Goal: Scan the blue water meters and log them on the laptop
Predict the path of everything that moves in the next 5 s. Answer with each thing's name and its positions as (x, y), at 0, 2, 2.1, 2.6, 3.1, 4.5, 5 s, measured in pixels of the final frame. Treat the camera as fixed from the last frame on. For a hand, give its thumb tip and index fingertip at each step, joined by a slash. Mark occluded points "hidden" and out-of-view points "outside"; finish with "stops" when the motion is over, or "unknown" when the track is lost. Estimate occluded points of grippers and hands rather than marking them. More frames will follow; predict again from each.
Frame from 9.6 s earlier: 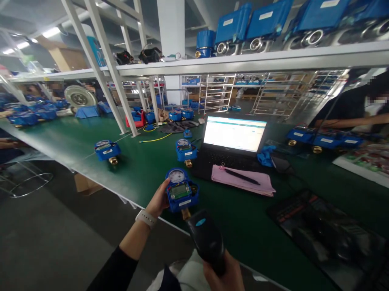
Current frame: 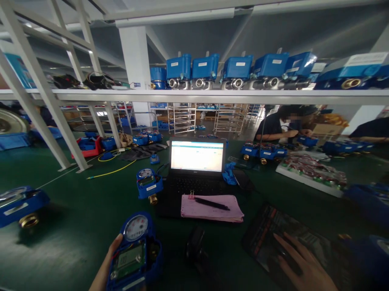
blue water meter with open casing: hidden (133, 256) (134, 256) (134, 256) (135, 256) (144, 250) (140, 252)
black handheld barcode scanner: (198, 250) (198, 250) (198, 250) (198, 250) (198, 250) outside (206, 248)
black computer mouse: (290, 258) (289, 258) (289, 258) (288, 257) (288, 257) (293, 266) (267, 255)
right hand: (281, 255)/(273, 236) (281, 254)/(272, 235) (280, 254)/(272, 235) (280, 255)/(271, 236) (279, 255)/(276, 232) outside (248, 252)/(251, 230)

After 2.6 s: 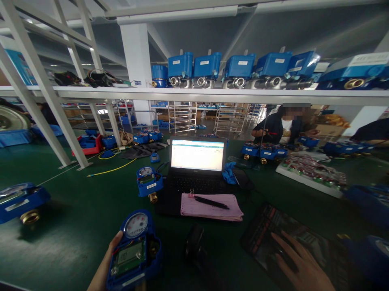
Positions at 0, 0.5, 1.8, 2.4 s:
blue water meter with open casing: (134, 253) (135, 253) (143, 247) (140, 249)
black handheld barcode scanner: (196, 247) (196, 247) outside (205, 246)
black computer mouse: (287, 256) (287, 256) (292, 265) (265, 253)
right hand: (278, 254)/(270, 235) (278, 254)/(275, 231) outside (247, 251)/(250, 229)

